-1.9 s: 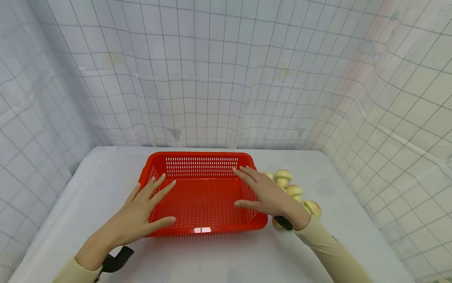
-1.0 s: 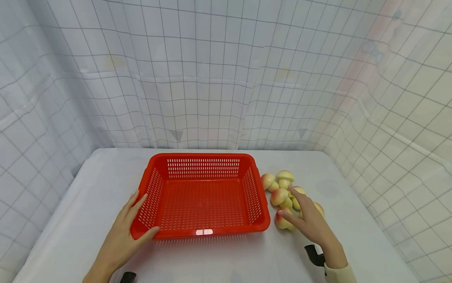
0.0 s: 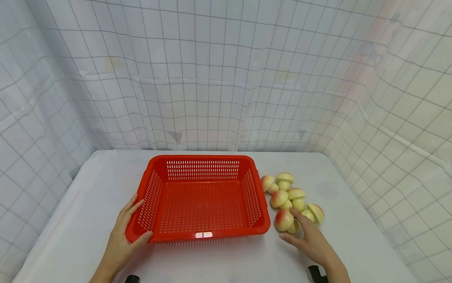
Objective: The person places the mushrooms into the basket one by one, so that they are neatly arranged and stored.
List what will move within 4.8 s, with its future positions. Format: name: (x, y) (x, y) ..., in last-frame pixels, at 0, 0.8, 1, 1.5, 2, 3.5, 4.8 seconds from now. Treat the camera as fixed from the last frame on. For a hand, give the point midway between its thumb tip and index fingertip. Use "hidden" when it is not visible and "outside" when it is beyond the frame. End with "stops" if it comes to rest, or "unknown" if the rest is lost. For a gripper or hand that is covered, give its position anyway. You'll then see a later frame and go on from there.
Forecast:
cream toy mushroom with pink-tipped cap: (286, 221) (285, 219) (285, 219) (285, 219) (285, 220) (290, 211) (281, 192)
right hand: (278, 221) (276, 217) (276, 216) (274, 217) (274, 217) (282, 210) (274, 192)

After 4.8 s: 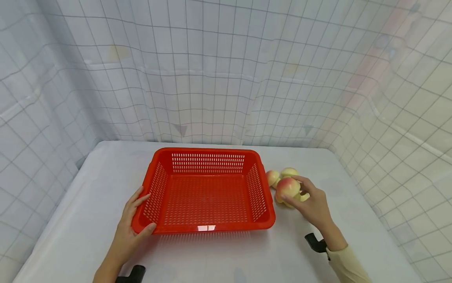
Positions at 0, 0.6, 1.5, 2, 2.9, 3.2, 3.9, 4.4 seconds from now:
cream toy mushroom with pink-tipped cap: (289, 189) (271, 180) (240, 168) (222, 163) (196, 163) (189, 168) (183, 176) (182, 180)
right hand: (279, 188) (258, 180) (229, 167) (211, 161) (186, 161) (178, 165) (172, 175) (171, 178)

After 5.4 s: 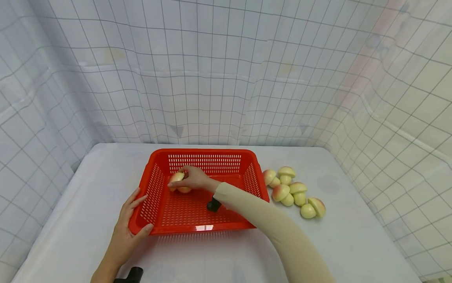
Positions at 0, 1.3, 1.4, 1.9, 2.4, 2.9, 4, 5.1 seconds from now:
right hand: (168, 180) (173, 172) (175, 171) (184, 172) (198, 160) (223, 156) (283, 161) (306, 187)

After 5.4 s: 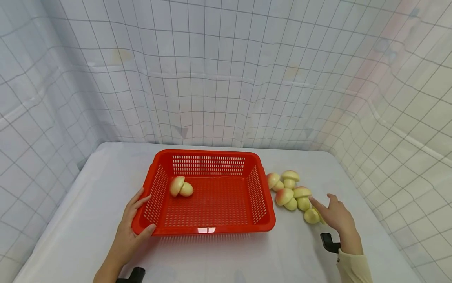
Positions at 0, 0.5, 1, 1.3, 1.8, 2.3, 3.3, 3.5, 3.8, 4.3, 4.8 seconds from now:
cream toy mushroom with pink-tipped cap: (314, 215) (314, 215) (315, 213) (315, 213) (315, 213) (316, 213) (320, 213) (321, 213) (320, 209) (318, 203) (315, 197)
right hand: (312, 197) (311, 203) (311, 205) (312, 205) (312, 206) (312, 207) (318, 209) (318, 209) (318, 206) (315, 199) (311, 192)

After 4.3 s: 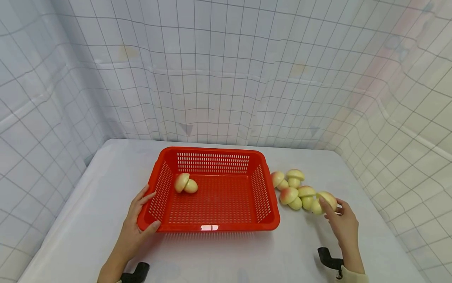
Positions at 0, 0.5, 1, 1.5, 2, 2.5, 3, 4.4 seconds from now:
cream toy mushroom with pink-tipped cap: (323, 203) (320, 197) (316, 188) (306, 177) (291, 172) (276, 170) (266, 168) (241, 162)
right hand: (320, 199) (316, 192) (312, 183) (301, 173) (284, 167) (268, 165) (257, 163) (231, 159)

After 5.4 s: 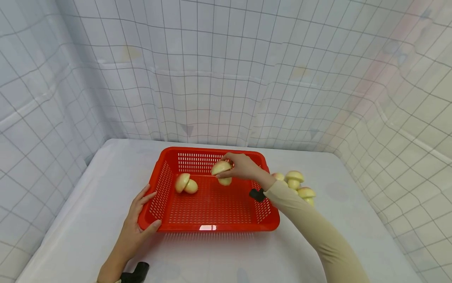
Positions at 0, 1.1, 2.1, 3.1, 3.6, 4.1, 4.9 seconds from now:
cream toy mushroom with pink-tipped cap: (222, 172) (218, 179) (214, 180) stops
right hand: (212, 170) (207, 178) (203, 178) (202, 179) (201, 179) (202, 178) (211, 174)

